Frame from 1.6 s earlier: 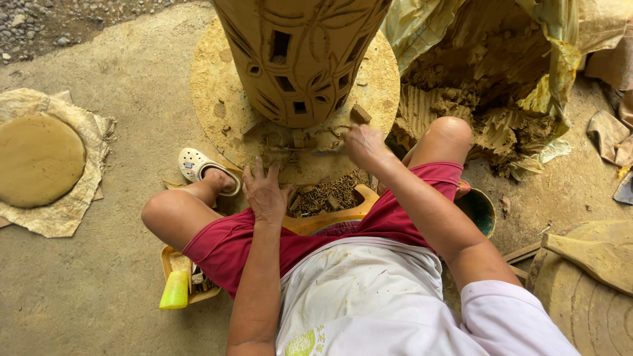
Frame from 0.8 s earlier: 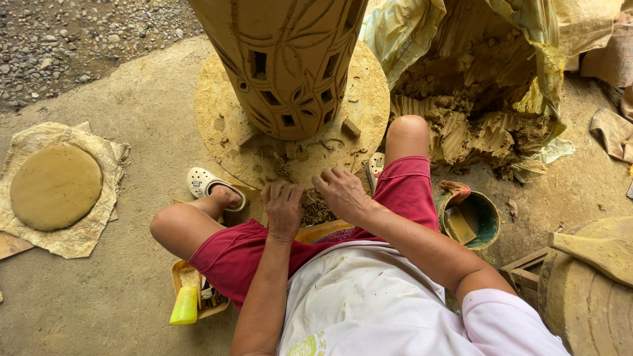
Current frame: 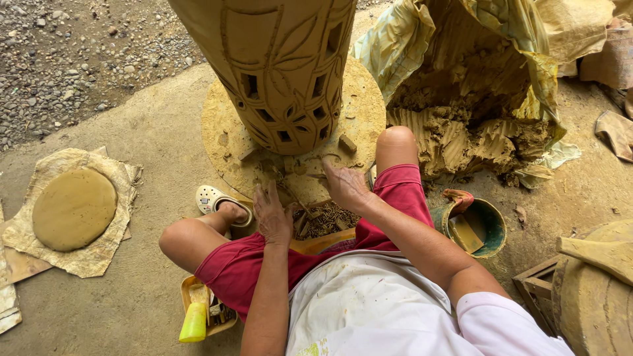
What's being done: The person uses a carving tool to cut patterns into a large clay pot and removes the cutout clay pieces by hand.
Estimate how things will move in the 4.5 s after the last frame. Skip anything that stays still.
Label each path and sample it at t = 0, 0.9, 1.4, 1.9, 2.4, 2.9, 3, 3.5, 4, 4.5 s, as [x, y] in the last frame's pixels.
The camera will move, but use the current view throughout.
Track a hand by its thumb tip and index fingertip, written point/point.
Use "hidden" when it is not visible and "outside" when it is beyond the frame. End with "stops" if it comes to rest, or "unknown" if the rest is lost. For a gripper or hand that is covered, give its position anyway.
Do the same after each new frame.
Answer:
small carving knife: [320, 177] [321, 186] [310, 203] [320, 172] [338, 119] [322, 104] [321, 101] [331, 85] [329, 84] [327, 80]
tall carved clay pot: [277, 71] [277, 71] [277, 71] [277, 71] [277, 71] [277, 71] [278, 90] [280, 89] [282, 88] [283, 95]
thin wooden carving stick: [299, 203] [292, 202] [294, 205] [295, 208] [294, 196] [326, 181] stops
left hand: [292, 207]/[270, 180] [286, 198]/[278, 190] [305, 200]/[300, 192] [292, 195]/[274, 181] [298, 202]/[277, 187] [284, 191]/[271, 178] [285, 195]/[270, 178] [301, 205]/[279, 183] [308, 203]/[265, 176] [307, 202]/[270, 178]
right hand: [330, 178]/[329, 164] [335, 185]/[326, 173] [322, 202]/[319, 199] [327, 200]/[325, 202] [354, 123]/[356, 123] [334, 113]/[340, 116] [331, 110]/[333, 117] [340, 102]/[348, 99] [343, 93]/[346, 98] [342, 91]/[345, 98]

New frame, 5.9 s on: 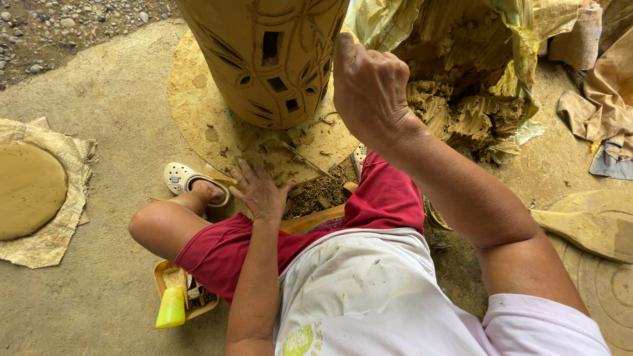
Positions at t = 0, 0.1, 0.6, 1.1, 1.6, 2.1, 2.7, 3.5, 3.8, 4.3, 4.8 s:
right hand: [349, 55]/[347, 50] [347, 59]/[346, 54] [336, 57]/[348, 50] [352, 47]/[351, 22] [360, 53]/[360, 22] [354, 56]/[355, 33] [352, 59]/[350, 50] [352, 59]/[347, 38] [346, 57]/[332, 35] [341, 56]/[330, 39] [341, 59]/[336, 54]

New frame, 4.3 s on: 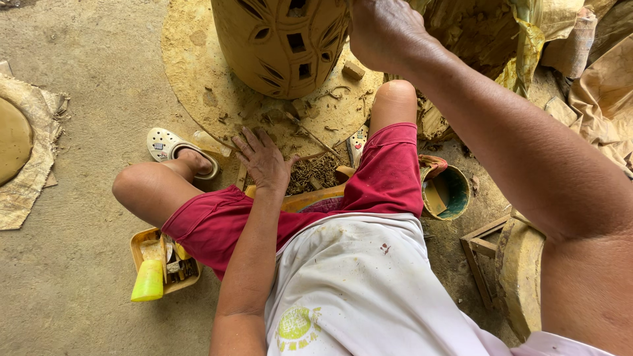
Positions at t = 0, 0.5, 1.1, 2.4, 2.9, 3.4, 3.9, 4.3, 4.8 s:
small carving knife: hidden hidden [358, 29] outside outside hidden hidden hidden hidden
right hand: [366, 22]/[356, 2] [363, 27]/[357, 22] [361, 56]/[370, 55] outside outside outside [355, 2]/outside [362, 12]/outside [369, 22]/[369, 3]

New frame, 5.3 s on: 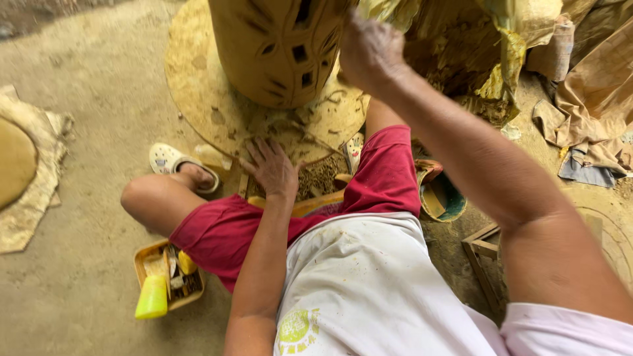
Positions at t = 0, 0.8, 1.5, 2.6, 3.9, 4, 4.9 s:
small carving knife: hidden [346, 25] [346, 22] [344, 22] [357, 14] [357, 19] [352, 6]
right hand: [357, 42]/[354, 21] [351, 41]/[357, 44] [350, 36]/[356, 40] [357, 35]/[355, 37] [364, 26]/[372, 30] [363, 29]/[372, 33] [371, 13]/[368, 7]

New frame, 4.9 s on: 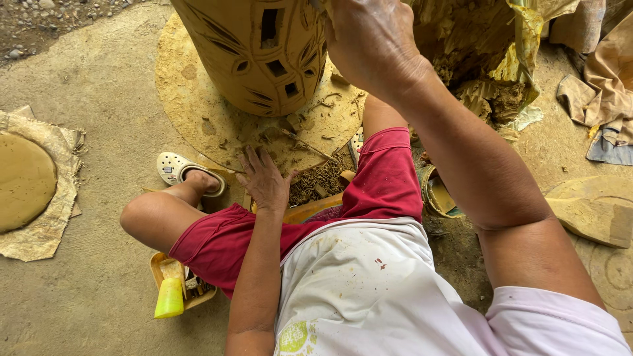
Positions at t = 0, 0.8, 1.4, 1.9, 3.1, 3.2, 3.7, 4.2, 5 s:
small carving knife: [318, 7] [310, 18] [318, 34] [314, 33] [312, 27] [310, 28] [304, 11] [315, 26] [304, 10]
right hand: [340, 12]/[337, 5] [320, 28]/outside [321, 47]/[332, 53] [314, 45]/[324, 34] [311, 43]/[321, 29] [314, 41]/[320, 31] [315, 27]/[315, 26] [315, 42]/[325, 34] [317, 27]/[316, 21]

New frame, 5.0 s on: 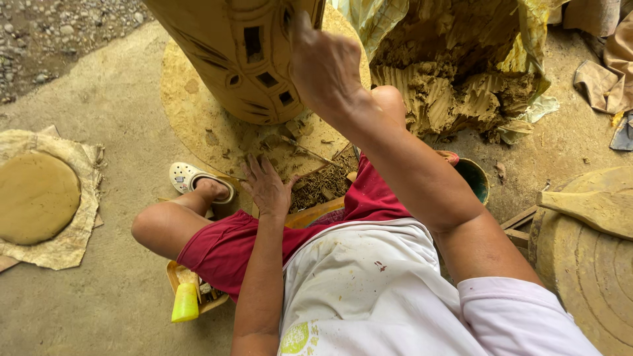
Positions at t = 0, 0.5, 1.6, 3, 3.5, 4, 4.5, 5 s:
small carving knife: [291, 20] [306, 44] [307, 32] [305, 27] [299, 30] [301, 31] [306, 58] [295, 38]
right hand: [305, 35]/[304, 29] [309, 57]/[318, 56] [322, 51]/[321, 35] [323, 39]/[321, 42] [313, 49]/[314, 26] [324, 46]/[314, 32] [312, 76]/[319, 86] [305, 57]/[305, 68]

